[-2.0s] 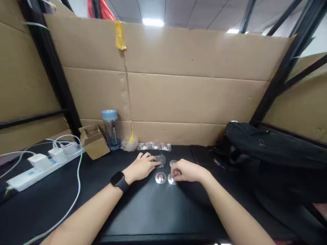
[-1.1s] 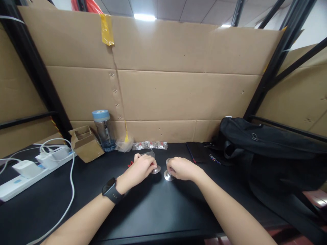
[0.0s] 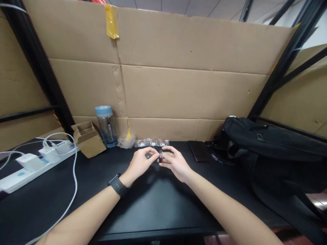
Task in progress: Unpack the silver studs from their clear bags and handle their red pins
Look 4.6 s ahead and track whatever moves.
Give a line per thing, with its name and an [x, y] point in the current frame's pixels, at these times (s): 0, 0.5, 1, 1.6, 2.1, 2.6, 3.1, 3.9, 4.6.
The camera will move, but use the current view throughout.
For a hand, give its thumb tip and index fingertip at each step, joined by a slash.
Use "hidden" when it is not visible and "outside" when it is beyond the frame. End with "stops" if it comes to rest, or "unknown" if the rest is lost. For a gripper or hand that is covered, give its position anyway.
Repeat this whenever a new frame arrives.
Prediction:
silver disc with red loop: [160, 157] [164, 152] [171, 152] [168, 168] [165, 167] [160, 164] [154, 160] [156, 165] [155, 163]
silver disc with red loop: [161, 157] [166, 152] [172, 151] [169, 168] [166, 167] [162, 164] [155, 160] [157, 165] [156, 163]
small clear plastic bag: [154, 153] [154, 153] [160, 157] [158, 163] [155, 163] [156, 164] [156, 163] [156, 169] [157, 164]
left hand: [159, 154]/[159, 156] [157, 154]/[155, 156] [159, 171]/[162, 166] [152, 184]/[161, 180] [150, 186]/[162, 179] [147, 184]/[161, 178] [149, 176]/[159, 167] [143, 178]/[158, 176] [152, 161]/[151, 162]
right hand: [163, 154]/[163, 150] [166, 151]/[167, 147] [171, 157]/[173, 150] [167, 178]/[166, 171] [163, 178]/[163, 168] [162, 170]/[164, 162] [159, 165]/[159, 159] [160, 164]/[162, 160] [163, 165]/[162, 165]

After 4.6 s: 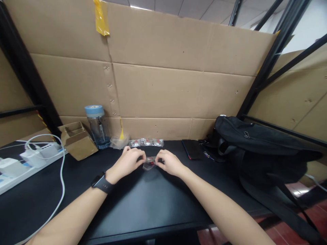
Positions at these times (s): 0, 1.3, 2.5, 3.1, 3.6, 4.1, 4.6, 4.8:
silver disc with red loop: [149, 163] [153, 155] [159, 151] [167, 149] [163, 142] [169, 142] stops
silver disc with red loop: [150, 163] [153, 155] [160, 151] hidden hidden hidden hidden hidden
small clear plastic bag: [149, 163] [152, 155] [157, 152] [166, 149] [163, 142] [169, 142] stops
left hand: [146, 160]/[145, 161] [146, 152]/[147, 150] [148, 157]/[150, 152] [140, 154]/[142, 153] [139, 155]/[140, 156] [133, 159]/[134, 161] [139, 171]/[137, 169] [146, 168]/[143, 168]
right hand: [157, 164]/[156, 164] [159, 152]/[157, 150] [162, 152]/[160, 150] [171, 150]/[169, 148] [170, 146]/[167, 143] [169, 164]/[165, 155] stops

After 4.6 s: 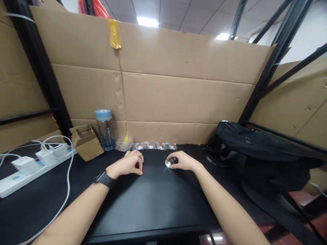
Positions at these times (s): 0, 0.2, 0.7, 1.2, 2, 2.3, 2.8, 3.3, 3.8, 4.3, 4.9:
silver disc: [169, 163] [169, 163] [160, 155] [157, 157] [156, 157] [156, 157] [155, 158] [156, 157] [157, 159] [158, 160] [153, 162]
red loop pin: [143, 171] [148, 172] [153, 158] [155, 158] [154, 158] [155, 158] [154, 158] [155, 157] [156, 160] [154, 160] [157, 162]
left hand: [143, 174]/[141, 172] [149, 171]/[147, 171] [155, 159]/[154, 158] [154, 156]/[155, 157] [153, 157]/[155, 158] [153, 157]/[154, 159] [154, 158]/[155, 159] [154, 156]/[155, 158] [154, 159]/[155, 160] [154, 166]/[158, 151] [154, 170]/[155, 159]
right hand: [172, 168]/[168, 162] [172, 167]/[168, 161] [162, 161]/[161, 152] [157, 163]/[159, 152] [156, 164]/[157, 156] [155, 165]/[157, 156] [157, 165]/[157, 155] [158, 161]/[157, 159] [159, 161]/[157, 162] [160, 162]/[159, 162] [161, 164]/[161, 164]

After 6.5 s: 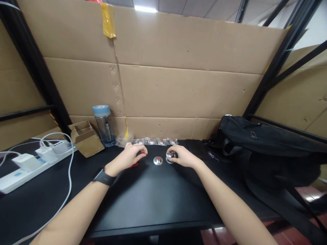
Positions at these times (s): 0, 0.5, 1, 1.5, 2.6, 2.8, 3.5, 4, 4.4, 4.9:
silver disc: [170, 155] [166, 150] [169, 148] [167, 149] [157, 153] [156, 153] [157, 152] [157, 153] [156, 152] [157, 155]
red loop pin: [145, 154] [166, 168] [163, 174] [163, 167] hidden hidden hidden hidden hidden [158, 155]
left hand: [147, 155]/[146, 155] [156, 168]/[159, 165] [163, 180]/[165, 175] [161, 166]/[161, 168] [154, 152]/[155, 153] [154, 152]/[155, 152] [154, 154]/[155, 154] stops
right hand: [171, 160]/[168, 155] [168, 157]/[164, 151] [170, 155]/[167, 149] [169, 156]/[166, 148] [157, 161]/[159, 148] [156, 161]/[158, 149] [157, 160]/[157, 149] [156, 160]/[161, 153] [158, 158]/[158, 154] [160, 157]/[156, 156]

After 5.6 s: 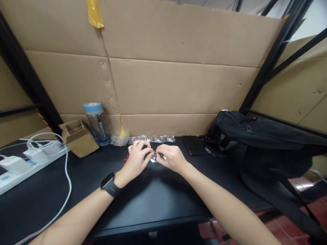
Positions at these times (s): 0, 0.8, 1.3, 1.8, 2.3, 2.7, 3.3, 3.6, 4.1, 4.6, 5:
silver disc: [154, 159] [154, 159] [154, 159] [154, 159] [147, 165] [147, 165] [147, 165] [147, 165] [149, 165] [147, 166] [151, 151]
silver disc: [154, 154] [152, 153] [171, 150] [172, 148] [160, 165] [158, 170] [158, 171] [159, 170] [162, 168] [163, 166] [158, 150]
red loop pin: hidden hidden [155, 157] [155, 157] [148, 163] [149, 164] [149, 164] [149, 164] [149, 164] [147, 164] [150, 152]
red loop pin: [155, 154] [156, 152] [172, 148] [174, 146] [161, 162] [159, 166] [158, 167] [159, 166] [162, 164] [163, 162] [160, 149]
small clear plastic bag: hidden hidden hidden hidden hidden hidden [122, 140] [145, 145] [149, 144] stops
left hand: [152, 152]/[152, 155] [153, 159]/[153, 150] [145, 156]/[146, 153] [149, 160]/[156, 155] [149, 163]/[149, 167] [136, 148]/[137, 143] [128, 139]/[130, 136] [145, 148]/[146, 142] [150, 163]/[150, 166] [147, 161]/[145, 167] [148, 151]/[148, 152]
right hand: [158, 154]/[155, 156] [161, 152]/[159, 152] [175, 148]/[176, 148] [174, 146]/[175, 147] [164, 162]/[164, 162] [163, 169]/[157, 168] [161, 169]/[154, 169] [162, 169]/[156, 169] [164, 166]/[160, 168] [167, 163]/[163, 167] [162, 149]/[163, 150]

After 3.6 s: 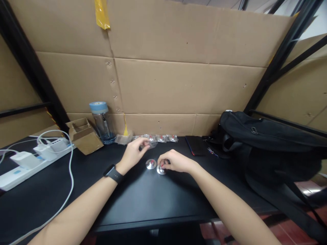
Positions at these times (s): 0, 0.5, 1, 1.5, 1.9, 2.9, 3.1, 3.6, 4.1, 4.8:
silver disc: [151, 164] [152, 164] [150, 165] [154, 150] [156, 149] [157, 150] [155, 150] [158, 153] [154, 153] [156, 150]
silver disc: [161, 169] [165, 167] [165, 166] [161, 149] [158, 149] [159, 150] [158, 150] [166, 141] [167, 144] [158, 149]
red loop pin: [152, 163] [152, 163] [150, 163] [153, 151] [153, 151] [153, 150] [152, 150] hidden hidden hidden
red loop pin: [162, 165] [165, 163] [166, 162] [163, 148] hidden hidden hidden hidden hidden hidden
left hand: [148, 147]/[150, 141] [153, 162]/[153, 165] [150, 160]/[148, 166] [151, 150]/[151, 151] [155, 149]/[155, 151] [148, 147]/[150, 141] [149, 150]/[152, 140] [152, 154]/[160, 149] [151, 153]/[155, 154] [153, 149]/[154, 149]
right hand: [165, 168]/[159, 168] [167, 165]/[163, 167] [170, 163]/[166, 166] [166, 149]/[166, 149] [161, 149]/[158, 145] [160, 151]/[158, 144] [159, 152]/[157, 145] [167, 144]/[166, 138] [168, 145]/[166, 139] [160, 150]/[159, 143]

